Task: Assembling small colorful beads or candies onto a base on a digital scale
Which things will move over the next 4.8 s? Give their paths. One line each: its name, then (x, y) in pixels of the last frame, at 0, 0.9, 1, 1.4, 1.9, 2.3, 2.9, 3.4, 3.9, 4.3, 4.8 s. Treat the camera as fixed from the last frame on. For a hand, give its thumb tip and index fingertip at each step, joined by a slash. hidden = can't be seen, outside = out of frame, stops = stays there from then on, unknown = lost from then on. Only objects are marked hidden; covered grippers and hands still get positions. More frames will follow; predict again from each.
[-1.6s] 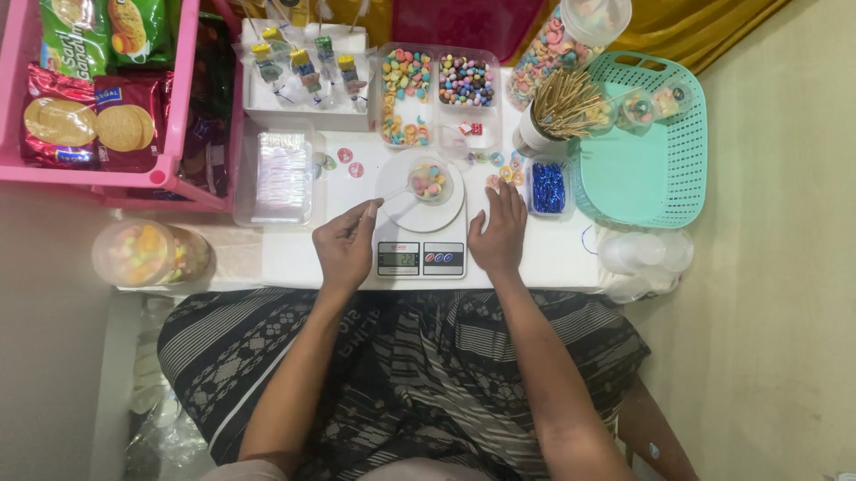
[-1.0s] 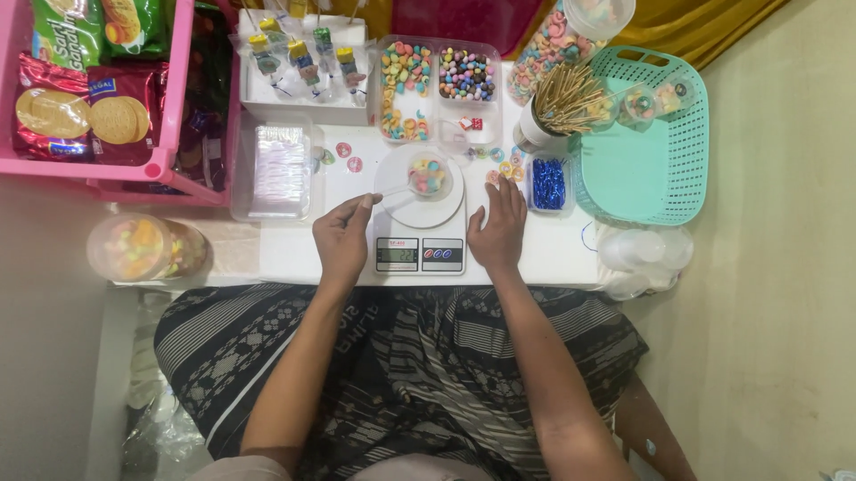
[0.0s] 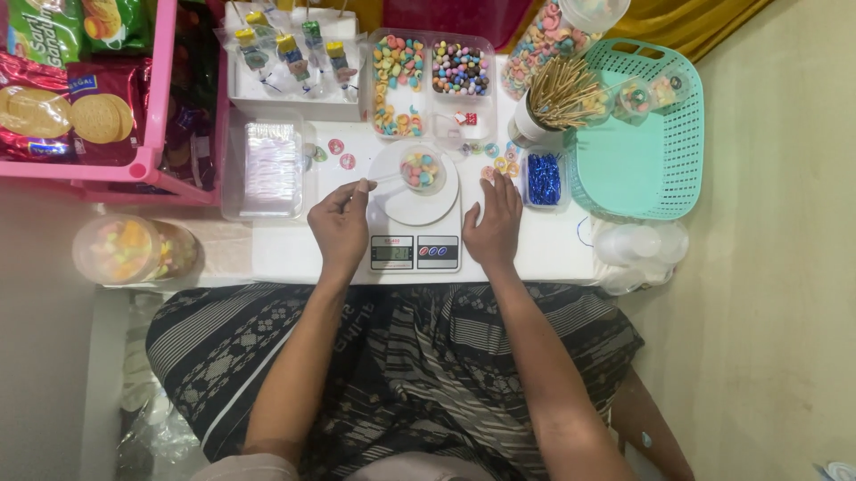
clear plastic spoon: (396, 178) (382, 141) (378, 135) (397, 110) (396, 108) (401, 112) (385, 109) (399, 106) (388, 116) (388, 122) (388, 159)
left hand: (363, 183)/(373, 184) (341, 151)/(356, 155) (343, 140)/(355, 140) (386, 125)/(385, 120) (383, 120)/(384, 118) (393, 121)/(396, 120) (372, 124)/(375, 120) (391, 120)/(391, 118) (368, 123)/(375, 122) (354, 126)/(370, 127) (348, 171)/(359, 169)

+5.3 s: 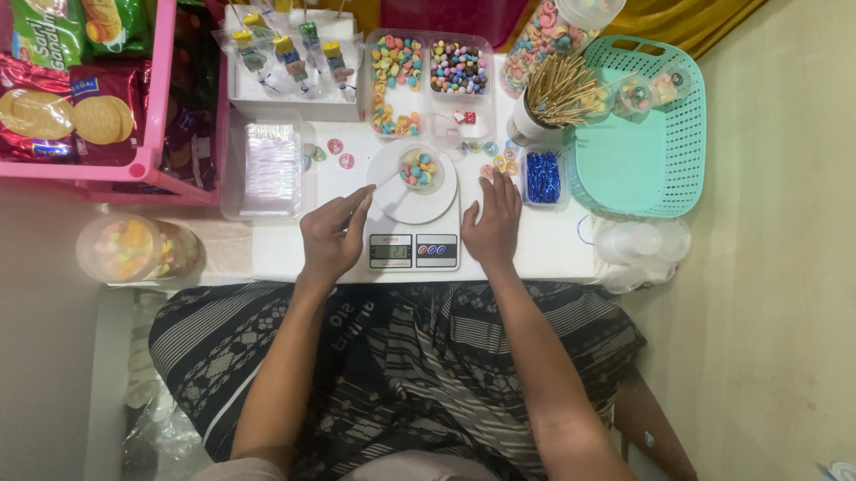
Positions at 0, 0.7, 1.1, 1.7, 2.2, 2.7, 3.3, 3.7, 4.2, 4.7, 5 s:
clear plastic spoon: (392, 178) (383, 176) (385, 173) (369, 124) (386, 94) (383, 93) (386, 106) (386, 111) (380, 149) (388, 171) (396, 173)
left hand: (365, 197)/(373, 187) (344, 185)/(354, 185) (350, 184)/(359, 185) (331, 141)/(342, 137) (376, 110)/(375, 105) (371, 104)/(372, 102) (363, 111)/(371, 111) (352, 117)/(365, 118) (337, 162)/(351, 166) (364, 185)/(373, 179) (366, 186)/(375, 179)

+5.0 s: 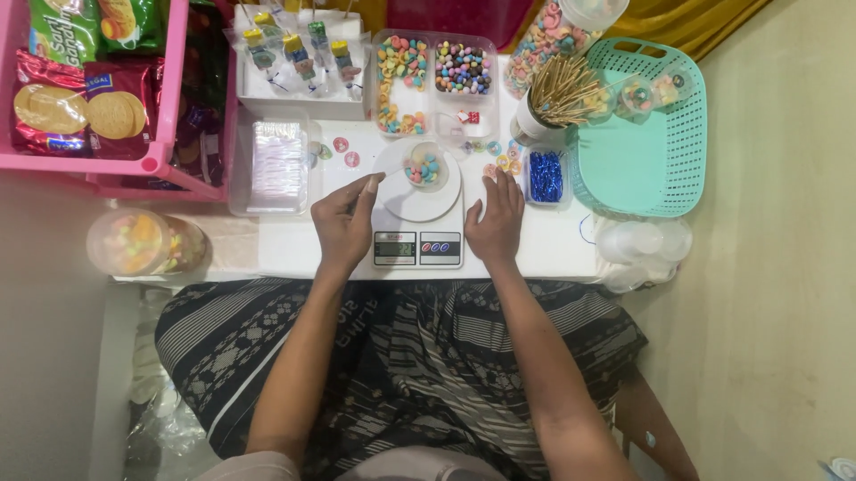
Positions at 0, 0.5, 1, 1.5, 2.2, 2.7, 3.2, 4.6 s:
clear plastic spoon: (401, 170) (403, 173) (397, 167) (390, 163) (385, 99) (388, 98) (391, 101) (381, 111)
left hand: (371, 182)/(381, 175) (373, 179)/(383, 181) (363, 174)/(376, 175) (354, 169)/(366, 172) (369, 117)/(373, 113) (368, 111)/(374, 108) (370, 111)/(377, 112) (354, 126)/(360, 122)

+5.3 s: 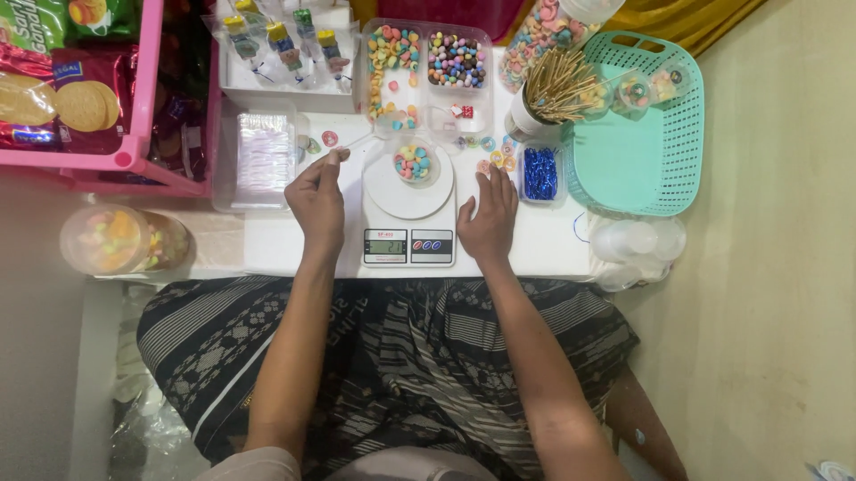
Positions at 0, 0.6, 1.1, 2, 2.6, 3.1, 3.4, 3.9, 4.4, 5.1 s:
clear plastic spoon: (370, 135) (382, 159) (383, 163) (385, 164) (387, 164) (389, 160) (380, 129) (375, 89) (381, 92) (376, 99)
left hand: (333, 154)/(343, 152) (349, 178)/(357, 170) (360, 189)/(366, 176) (349, 178)/(362, 174) (350, 177)/(365, 177) (350, 168)/(362, 167) (332, 147)/(348, 145) (367, 107)/(368, 101) (357, 99)/(363, 103) (340, 110)/(353, 114)

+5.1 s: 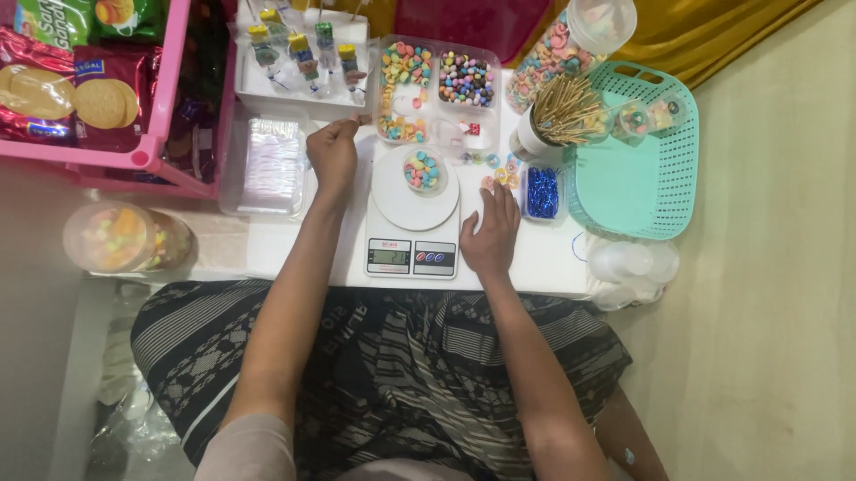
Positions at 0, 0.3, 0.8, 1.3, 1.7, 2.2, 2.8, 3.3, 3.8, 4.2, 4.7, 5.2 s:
clear plastic spoon: (387, 112) (371, 127) (382, 161) (400, 173) (403, 172) (402, 171) (408, 162) (414, 176) (416, 178) (412, 176) (407, 171) (408, 178)
left hand: (351, 121)/(363, 125) (328, 136)/(343, 139) (342, 173)/(354, 170) (371, 191)/(377, 183) (374, 188)/(382, 179) (372, 180)/(381, 180) (382, 178)/(392, 173) (394, 191)/(401, 185) (401, 193)/(406, 188) (394, 190)/(399, 185) (388, 192)/(393, 183) (392, 196)/(396, 191)

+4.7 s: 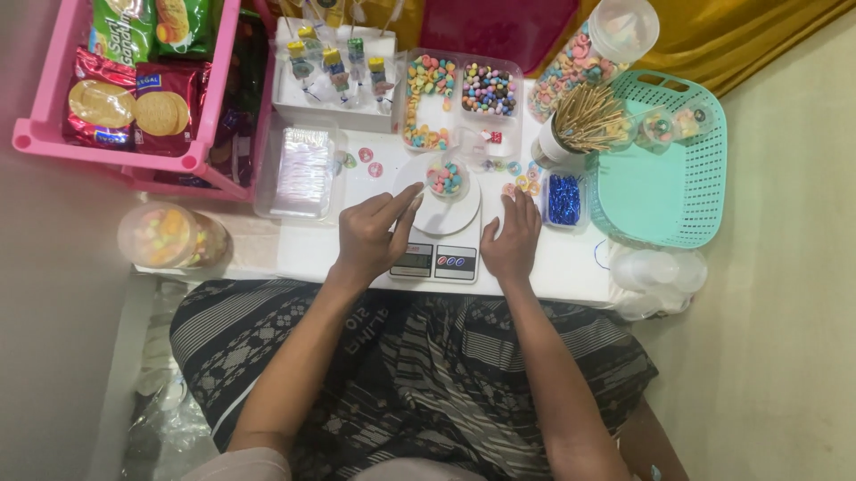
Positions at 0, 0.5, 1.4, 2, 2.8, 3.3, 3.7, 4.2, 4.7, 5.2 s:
clear plastic spoon: (433, 176) (434, 183) (436, 185) (440, 185) (442, 183) (410, 166) (386, 179) (396, 189) hidden hidden
left hand: (415, 196)/(419, 188) (418, 200)/(422, 195) (419, 203)/(423, 198) (422, 203)/(427, 197) (422, 204)/(428, 198) (381, 188)/(389, 179) (355, 206)/(363, 198) (372, 199)/(388, 212) (385, 213)/(383, 230) (455, 220)/(416, 179)

